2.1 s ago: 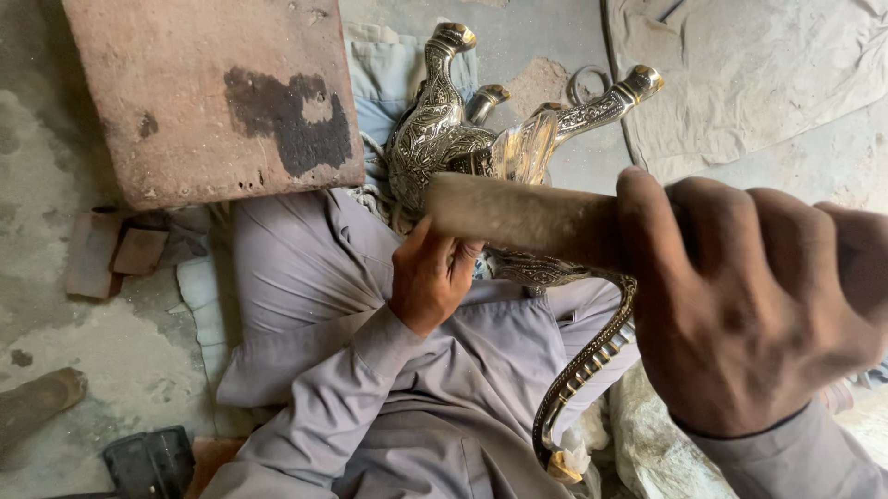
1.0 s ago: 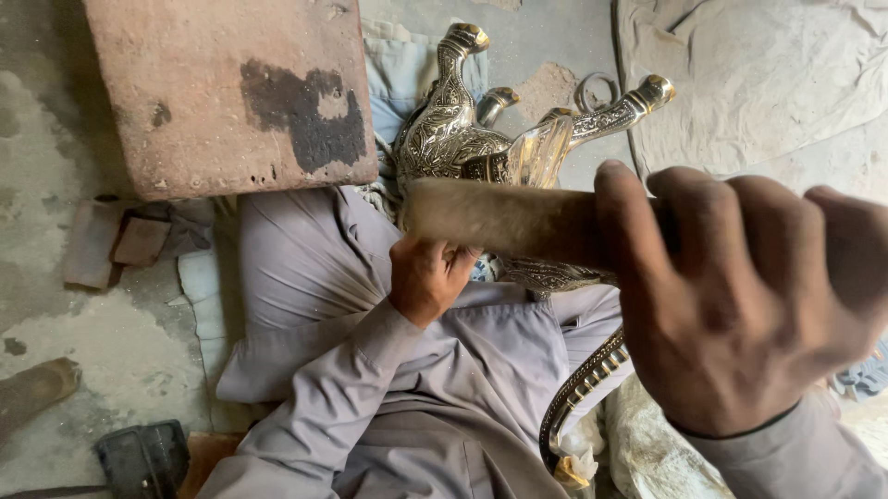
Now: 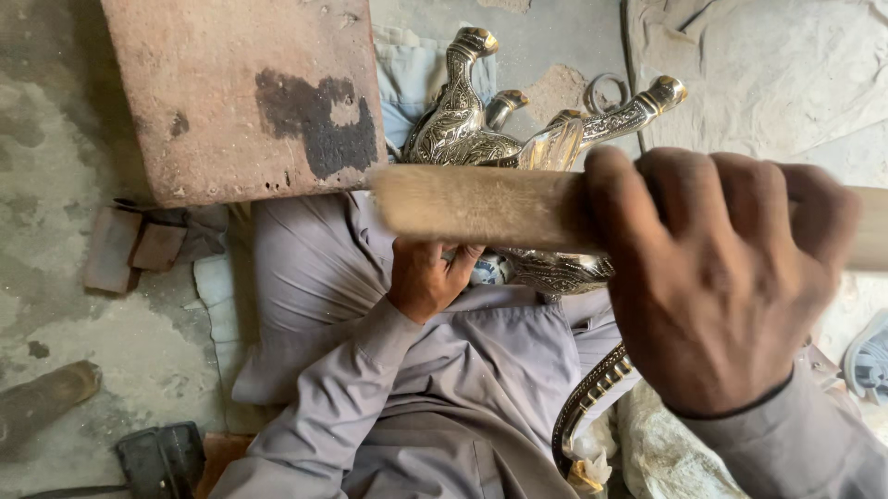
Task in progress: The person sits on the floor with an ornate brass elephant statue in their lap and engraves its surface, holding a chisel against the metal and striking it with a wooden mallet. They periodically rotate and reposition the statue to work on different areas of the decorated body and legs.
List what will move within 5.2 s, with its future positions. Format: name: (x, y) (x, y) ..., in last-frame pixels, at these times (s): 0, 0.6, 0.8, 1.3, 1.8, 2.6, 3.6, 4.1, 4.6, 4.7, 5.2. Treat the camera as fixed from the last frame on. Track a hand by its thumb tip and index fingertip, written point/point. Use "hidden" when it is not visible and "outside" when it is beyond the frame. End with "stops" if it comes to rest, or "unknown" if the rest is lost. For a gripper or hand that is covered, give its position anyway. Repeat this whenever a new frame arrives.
flat wooden mallet: (638, 215) (813, 272) (792, 370) (698, 392) (740, 370) (694, 80) (577, 11) (554, 13) (579, 28) (590, 50) (578, 43)
small metal chisel: (450, 254) (377, 192) (427, 212) (466, 198) (472, 206) (448, 146) (457, 152) (443, 157) (454, 170) (460, 171) (451, 174)
left hand: (486, 237)/(469, 213) (399, 197)/(385, 188) (443, 222)/(435, 191) (486, 189)/(482, 193) (487, 203)/(488, 209) (473, 153)/(460, 128) (480, 159)/(471, 139) (471, 156)/(456, 149) (479, 172)/(465, 158) (480, 175)/(468, 155) (477, 177)/(461, 172)
right hand: (621, 207)/(625, 166) (741, 302)/(782, 266) (736, 358)/(777, 346) (660, 379)/(684, 369) (720, 409)/(692, 344) (714, 163)/(717, 80) (606, 33)/outside (538, 4)/outside (602, 46)/(569, 18) (598, 39)/(579, 13) (569, 34)/(556, 28)

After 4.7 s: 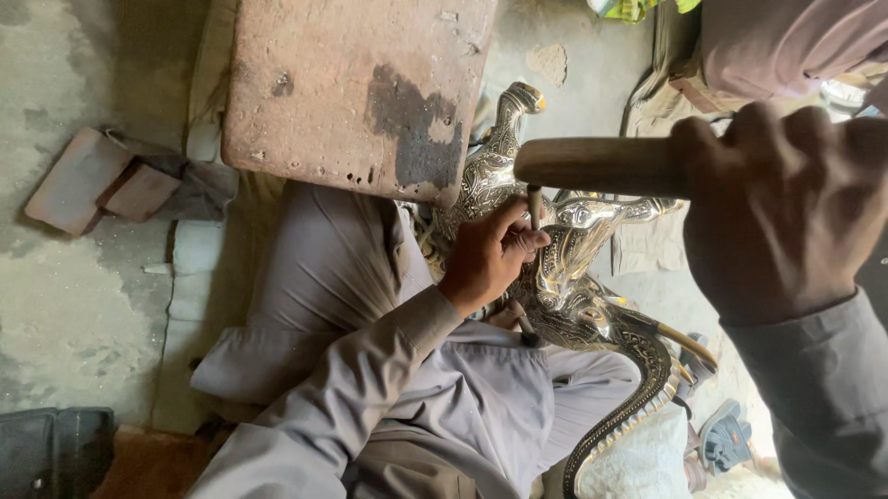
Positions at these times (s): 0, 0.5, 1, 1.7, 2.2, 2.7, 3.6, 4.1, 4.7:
flat wooden mallet: (708, 168) (698, 158) (693, 186) (780, 328) (574, 454) (594, 446) (763, 395) (589, 454) hidden
small metal chisel: (536, 219) (524, 218) (528, 236) (474, 238) (450, 266) (569, 261) (601, 268) (573, 202) (574, 210)
left hand: (557, 228)/(545, 207) (552, 230)/(532, 219) (549, 243)/(529, 239) (493, 251)/(483, 234) (470, 284)/(455, 258) (581, 279)/(573, 258) (593, 272)/(615, 259) (576, 205)/(592, 184) (585, 229)/(584, 204)
right hand: (718, 163)/(710, 138) (692, 149)/(684, 140) (678, 185)/(665, 169) (735, 346)/(789, 320) (578, 425)/(574, 439) (596, 428)/(588, 431) (748, 371)/(763, 337) (583, 441)/(605, 445) (610, 401)/(581, 377)

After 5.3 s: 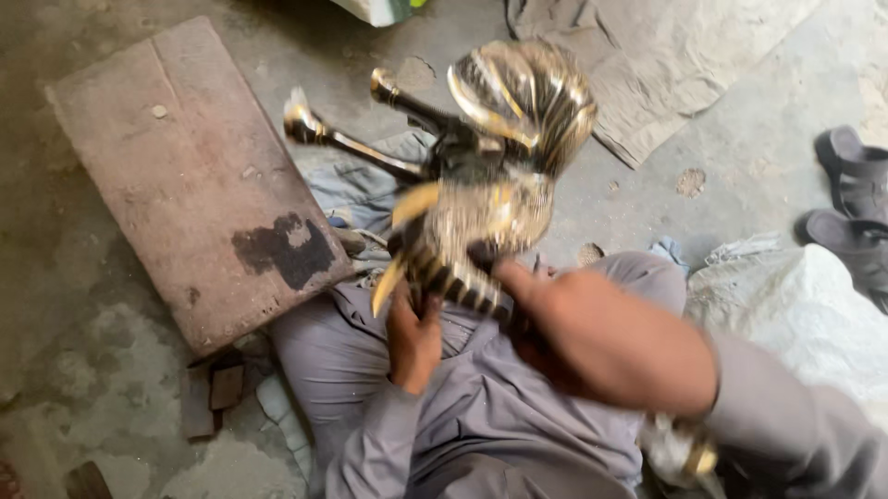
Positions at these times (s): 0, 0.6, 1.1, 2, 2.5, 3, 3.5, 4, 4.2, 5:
ornate brass elephant statue: (486, 187) (477, 244) (444, 274) (453, 273) (500, 223) (484, 232) (465, 243) stops
small metal chisel: hidden hidden hidden hidden hidden (360, 284) (342, 329) (371, 292) (398, 258) (464, 197)
left hand: (444, 283)/(427, 282) (427, 330)/(403, 308) (358, 464)/(373, 431) (366, 464)/(376, 423) (412, 264)/(403, 239) (392, 255)/(390, 253) (364, 320)/(351, 320) (383, 296)/(372, 287) (414, 257)/(401, 246) (482, 211)/(460, 182)
right hand: (523, 338)/(494, 285) (473, 444)/(476, 406) (393, 467)/(399, 422) (388, 475)/(390, 426) (463, 393)/(472, 352) (408, 395)/(419, 367) (523, 405)/(503, 370) (625, 379)/(637, 367) (599, 393)/(616, 386) (714, 329)/(784, 301)

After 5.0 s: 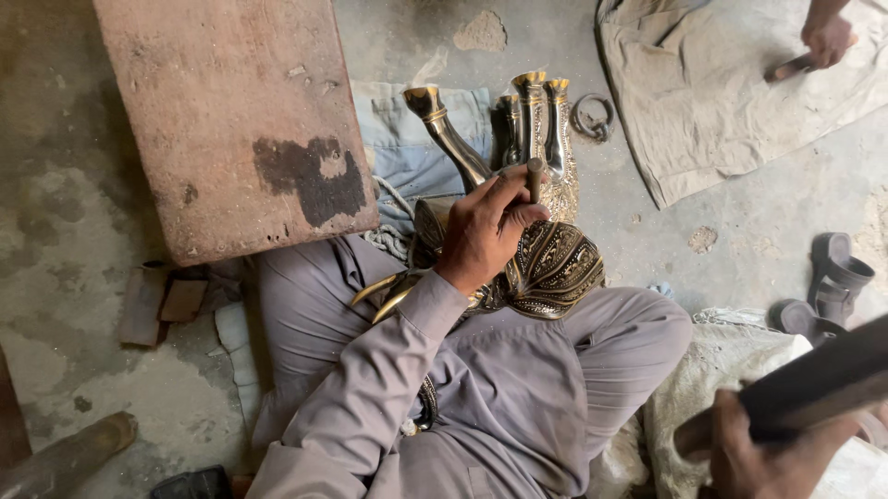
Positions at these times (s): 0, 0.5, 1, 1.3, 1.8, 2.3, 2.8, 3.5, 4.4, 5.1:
flat wooden mallet: (819, 385) (762, 179) (722, 133) (711, 128) (696, 108) (693, 115) (686, 119) (679, 137) (684, 116) (695, 131)
small metal chisel: (534, 187) (543, 195) (528, 190) (526, 190) (523, 189) (521, 192) (520, 196) (520, 209) (520, 208) (525, 220)
left hand: (546, 209)/(537, 171) (545, 206)/(545, 176) (551, 196)/(537, 170) (547, 195)/(529, 177) (543, 198)/(525, 184) (543, 201)/(522, 195) (543, 201)/(522, 193) (540, 208)/(520, 203) (544, 220)/(523, 214) (544, 227)/(530, 213)
right hand: (725, 395)/(800, 389) (766, 204)/(777, 161) (755, 167)/(744, 126) (746, 158)/(733, 113) (740, 162)/(720, 118) (725, 156)/(707, 115) (713, 153)/(689, 116) (709, 138)/(682, 117) (707, 143)/(687, 110) (698, 144)/(687, 121)

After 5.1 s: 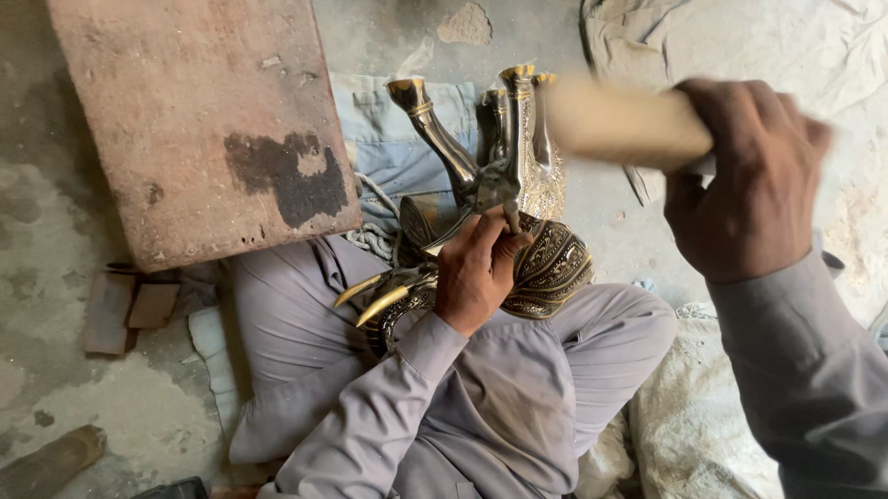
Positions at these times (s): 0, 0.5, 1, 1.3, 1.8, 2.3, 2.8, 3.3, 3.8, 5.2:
flat wooden mallet: (687, 129) (691, 142) (720, 154) (730, 211) (736, 222) (708, 195) (691, 209) (692, 224) (691, 236) (716, 226)
small metal chisel: (513, 220) (516, 226) (527, 234) (475, 223) (498, 220) (512, 225) (513, 223) (513, 224) (498, 227) (505, 211)
left hand: (533, 228)/(519, 213) (535, 234)/(523, 211) (540, 243)/(537, 212) (502, 227)/(487, 220) (520, 227)/(502, 217) (530, 236)/(517, 214) (526, 237)/(517, 215) (523, 236)/(516, 211) (517, 226)/(508, 206) (522, 216)/(510, 204)
right hand: (689, 143)/(679, 119) (674, 161)/(674, 126) (673, 166)/(687, 136) (737, 223)/(731, 198) (743, 246)/(744, 207) (735, 230)/(728, 186) (693, 197)/(698, 192) (703, 230)/(701, 211) (701, 228)/(709, 222) (724, 225)/(719, 202)

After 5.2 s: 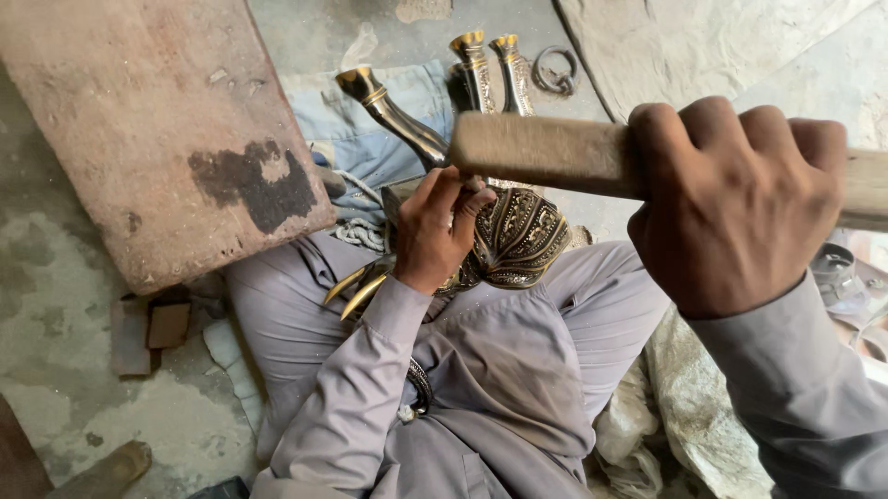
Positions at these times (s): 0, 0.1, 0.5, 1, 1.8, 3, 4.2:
flat wooden mallet: (673, 166) (681, 180) (689, 284) (729, 294) (737, 260) (758, 267) (762, 282)
small metal chisel: (469, 186) (459, 182) (433, 205) (564, 188) (598, 207) (581, 215) (611, 218)
left hand: (487, 188)/(472, 178) (478, 189)/(462, 182) (463, 212)/(445, 198) (576, 213)/(572, 175) (582, 228)/(606, 194) (570, 228)/(593, 195) (596, 233)/(625, 202)
right hand: (682, 164)/(671, 140) (688, 179)/(679, 152) (652, 309)/(676, 296) (683, 318)/(706, 308) (721, 272)/(746, 240) (739, 265)/(767, 236) (744, 311)/(776, 273)

